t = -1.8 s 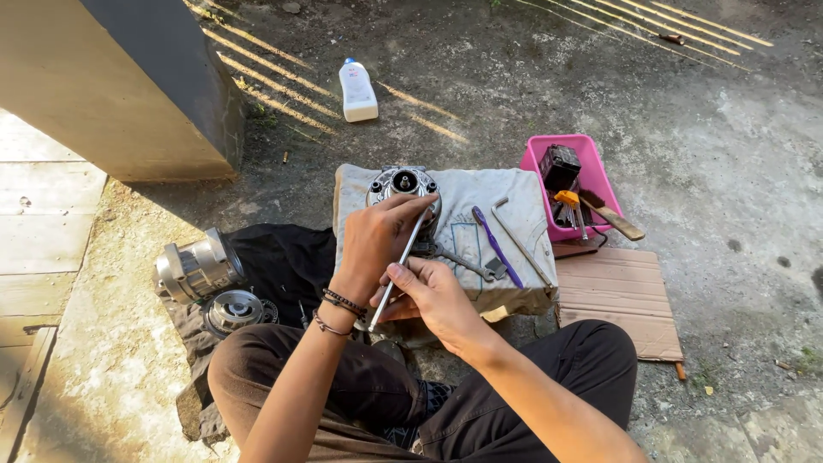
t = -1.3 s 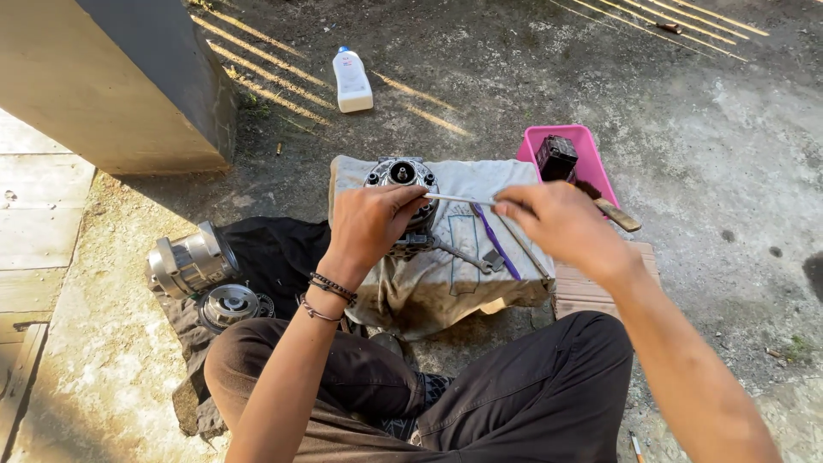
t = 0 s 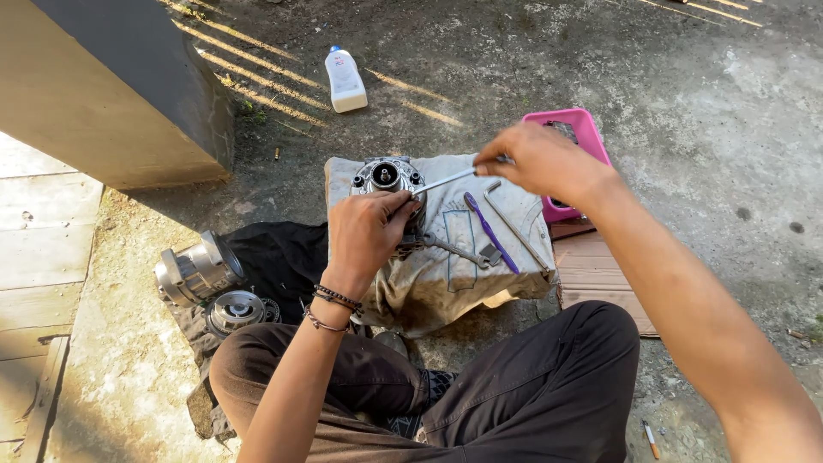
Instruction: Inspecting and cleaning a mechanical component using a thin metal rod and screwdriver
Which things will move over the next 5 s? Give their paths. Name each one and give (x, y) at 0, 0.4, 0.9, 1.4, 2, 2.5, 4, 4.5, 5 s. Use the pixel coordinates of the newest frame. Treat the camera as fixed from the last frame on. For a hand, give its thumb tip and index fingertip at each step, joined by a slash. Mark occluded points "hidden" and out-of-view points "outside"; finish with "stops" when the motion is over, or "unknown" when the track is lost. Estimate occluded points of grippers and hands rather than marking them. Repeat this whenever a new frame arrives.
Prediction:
long silver L-shaped socket wrench: (458, 176) (449, 237) (392, 257) (473, 188) (442, 155) (448, 166) (461, 174) (444, 162) (430, 156)
left hand: (411, 203)/(414, 196) (411, 207)/(418, 198) (404, 196)/(427, 184) (421, 201)/(420, 197) (421, 196)/(413, 191) (420, 199)/(413, 195) (416, 201)/(419, 193) (416, 202)/(414, 197) (414, 202)/(409, 202)
right hand: (489, 174)/(481, 175) (470, 258)/(467, 254) (377, 274)/(367, 282) (496, 183)/(486, 179) (457, 141)/(455, 137) (465, 157)/(469, 146) (494, 166)/(489, 173) (466, 146)/(455, 145) (449, 138)/(432, 138)

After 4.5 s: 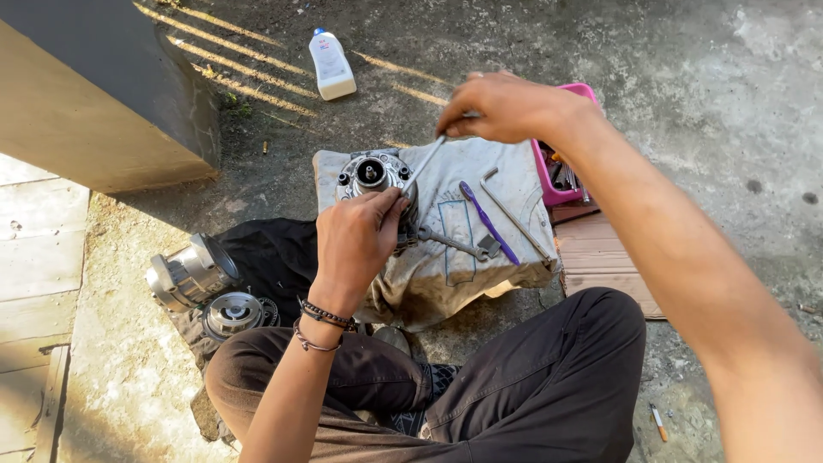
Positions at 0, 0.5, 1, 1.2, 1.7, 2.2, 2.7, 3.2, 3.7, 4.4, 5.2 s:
long silver L-shaped socket wrench: (428, 157) (415, 150) (453, 224) (413, 271) (403, 277) (455, 177) (437, 157) (415, 151) (447, 251) (408, 281) (448, 175)
right hand: (452, 137)/(441, 136) (434, 130)/(416, 130) (484, 237)/(480, 246) (412, 285)/(405, 292) (395, 290)/(384, 301) (483, 170)/(483, 171) (456, 142)/(455, 146) (434, 132)/(419, 131) (455, 271)/(457, 286) (403, 293)/(402, 315) (478, 166)/(473, 165)

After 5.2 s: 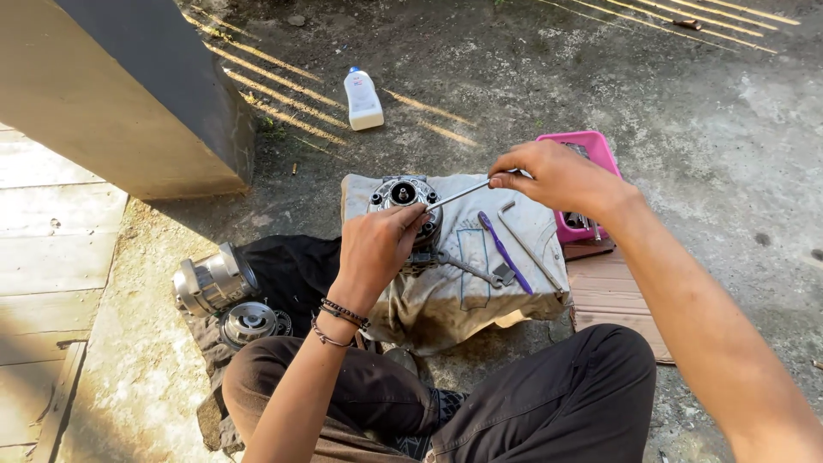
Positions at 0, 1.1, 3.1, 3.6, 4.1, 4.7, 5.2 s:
long silver L-shaped socket wrench: (472, 189) (457, 186) (485, 251) (485, 254) (487, 254) (461, 260) (416, 264)
left hand: (421, 215)/(424, 211) (425, 217)/(423, 220) (434, 224)/(432, 221) (433, 218)/(432, 213) (435, 218)/(433, 214) (428, 221)/(429, 211) (425, 211)/(443, 201)
right hand: (499, 183)/(494, 183) (480, 174)/(479, 174) unknown

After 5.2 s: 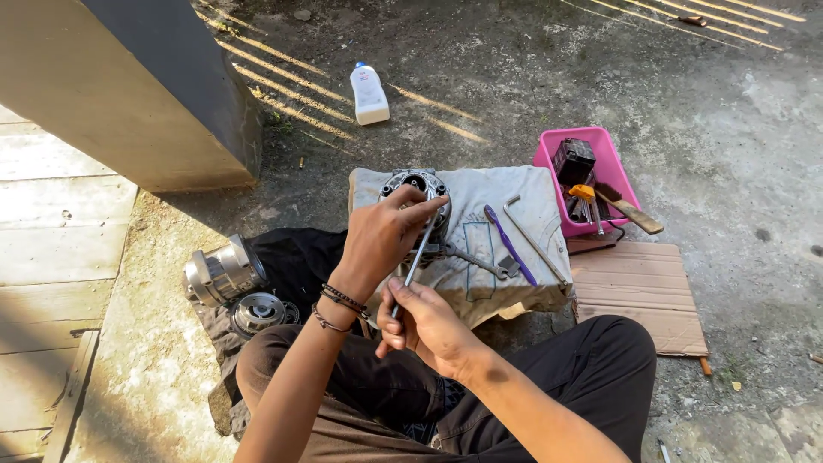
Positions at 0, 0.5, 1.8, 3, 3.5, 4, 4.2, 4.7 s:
long silver L-shaped socket wrench: (414, 266) (470, 256) (448, 163) (396, 266) (465, 264) (479, 198) (472, 185) (467, 254)
right hand: (396, 279)/(386, 301) (477, 275)/(480, 272) (460, 149)/(458, 147) (378, 283)/(367, 305) (477, 281)/(467, 288) (511, 194)/(502, 194) (501, 179)/(494, 177) (480, 268)/(471, 274)

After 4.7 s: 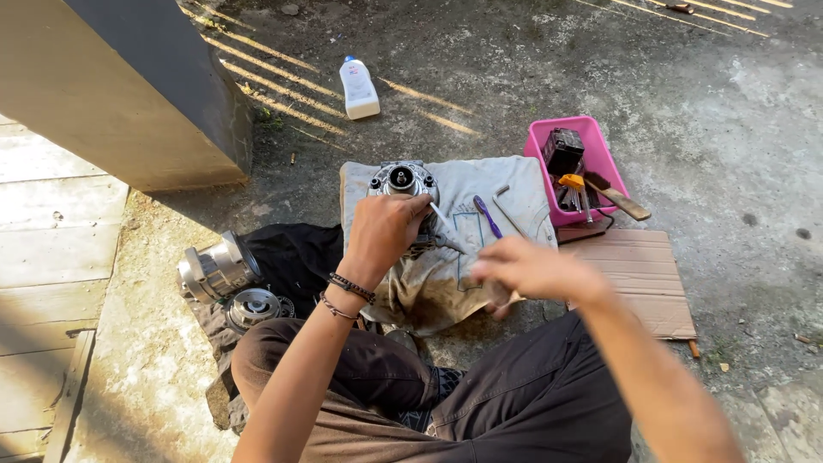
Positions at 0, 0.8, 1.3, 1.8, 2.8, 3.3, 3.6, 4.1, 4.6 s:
long silver L-shaped socket wrench: (465, 247) (413, 260) (477, 212) (469, 173) (404, 258) (480, 208) (473, 181) (452, 158) (445, 157)
right hand: (478, 260)/(470, 267) (398, 291)/(388, 298) (514, 230)/(511, 228) (500, 159)/(498, 159) (385, 284)/(373, 304) (515, 220)/(514, 216) (508, 173)/(507, 173) (474, 141)/(470, 142) (461, 139)/(454, 138)

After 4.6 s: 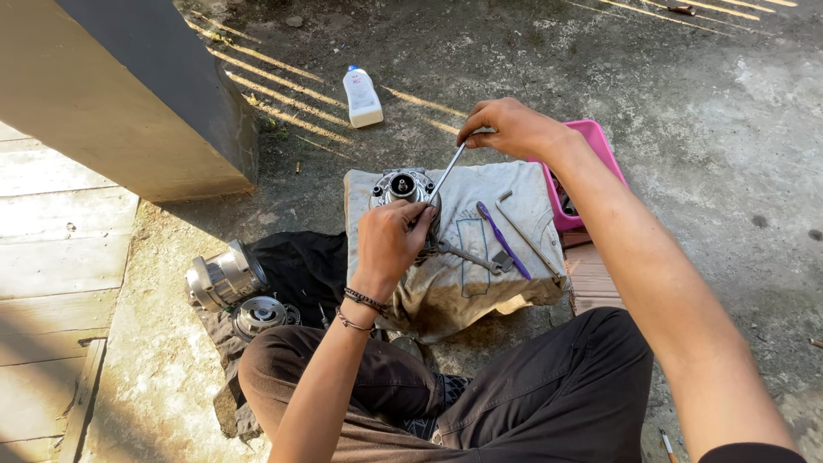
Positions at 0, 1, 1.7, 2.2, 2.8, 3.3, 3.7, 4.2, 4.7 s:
long silver L-shaped socket wrench: (451, 165) (415, 272) (485, 221) (478, 185) (445, 164) (477, 209) (406, 278) (427, 283) (481, 212)
right hand: (467, 147)/(460, 146) (403, 302)/(397, 317) (522, 244)/(519, 240) (517, 176)/(509, 174) (457, 143)/(450, 145) (521, 219)/(515, 222) (383, 302)/(381, 326) (413, 317)/(419, 344) (519, 223)/(516, 226)

